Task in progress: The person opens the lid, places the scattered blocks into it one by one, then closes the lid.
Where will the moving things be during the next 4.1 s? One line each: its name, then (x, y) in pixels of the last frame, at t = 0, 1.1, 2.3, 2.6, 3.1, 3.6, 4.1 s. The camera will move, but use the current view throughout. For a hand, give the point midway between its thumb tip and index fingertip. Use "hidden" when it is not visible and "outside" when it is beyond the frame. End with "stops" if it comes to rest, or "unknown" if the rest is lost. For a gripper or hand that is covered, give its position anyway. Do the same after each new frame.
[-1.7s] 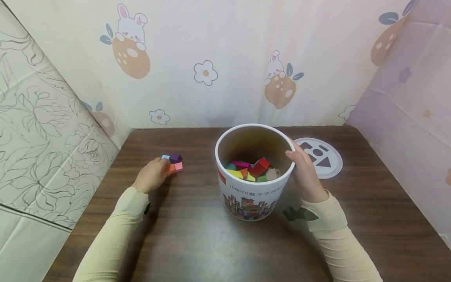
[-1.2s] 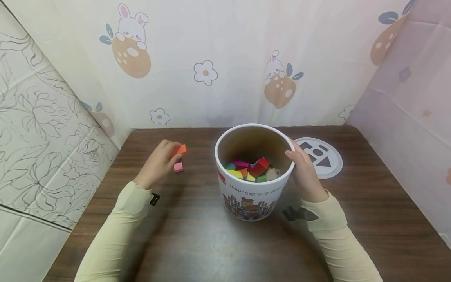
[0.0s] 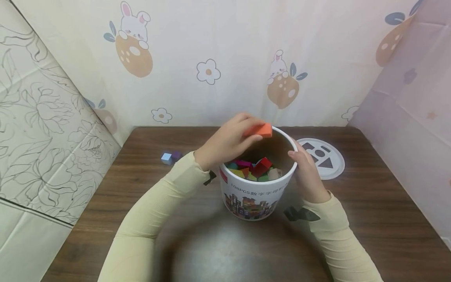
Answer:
orange rectangular block: (261, 130) hidden (231, 160) stops
left hand: (271, 134) (276, 138) (191, 135) (179, 143) (174, 153) stops

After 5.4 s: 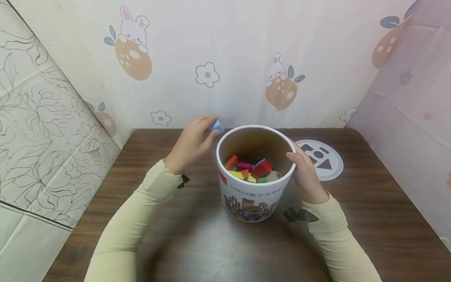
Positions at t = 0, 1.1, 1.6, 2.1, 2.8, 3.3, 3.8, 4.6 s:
light blue cube: (216, 126) (268, 143) (237, 170) stops
left hand: (225, 124) (279, 142) (280, 145) (275, 138) (207, 132) (191, 159) (190, 167) (186, 170)

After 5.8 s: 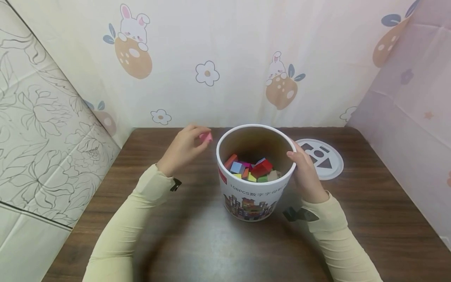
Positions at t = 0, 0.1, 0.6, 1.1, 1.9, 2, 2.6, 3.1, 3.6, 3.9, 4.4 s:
pink cube: (206, 137) (212, 135) (227, 126) (259, 137) (261, 148) (261, 150) hidden hidden hidden hidden hidden
left hand: (216, 138) (222, 135) (240, 130) (272, 138) (275, 152) (274, 152) (275, 150) (267, 132) (214, 123) (198, 139) (188, 156)

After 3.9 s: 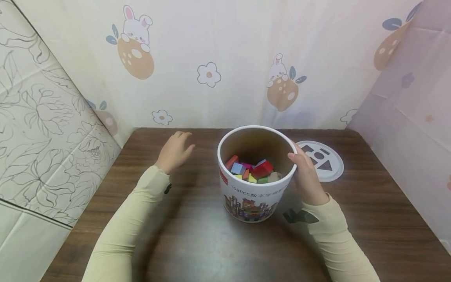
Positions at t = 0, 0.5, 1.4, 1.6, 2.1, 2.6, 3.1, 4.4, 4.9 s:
purple cube: (178, 157) (178, 157) (180, 153) (180, 151) (199, 135) (227, 127) (256, 132) hidden (251, 179)
left hand: (199, 139) (189, 156) (189, 154) (191, 152) (210, 135) (240, 127) (270, 134) (277, 139) (254, 127)

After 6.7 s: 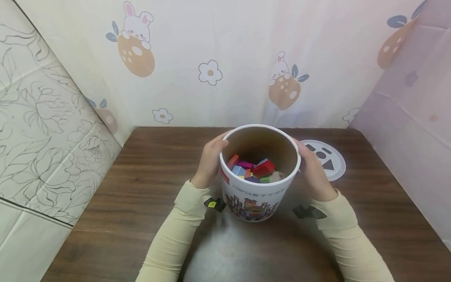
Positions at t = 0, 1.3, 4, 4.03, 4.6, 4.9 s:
white shape-sorter lid: (321, 160) (320, 160) (302, 113) (302, 113) (286, 109) (276, 119)
right hand: (298, 139) (353, 157) (343, 98) (343, 98) (312, 117) (295, 137)

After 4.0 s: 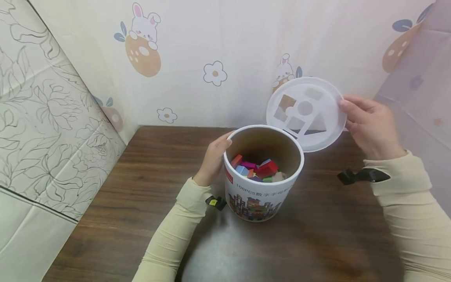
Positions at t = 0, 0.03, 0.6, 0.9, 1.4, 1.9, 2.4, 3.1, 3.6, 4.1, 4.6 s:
white shape-sorter lid: (306, 114) (305, 114) (290, 110) (280, 120) (275, 139) (274, 147) (271, 151) (268, 152) (267, 153) (265, 153) hidden
right hand: (347, 100) (347, 100) (316, 118) (299, 138) (286, 164) (285, 177) (282, 183) (277, 187) (284, 177) (301, 150) unknown

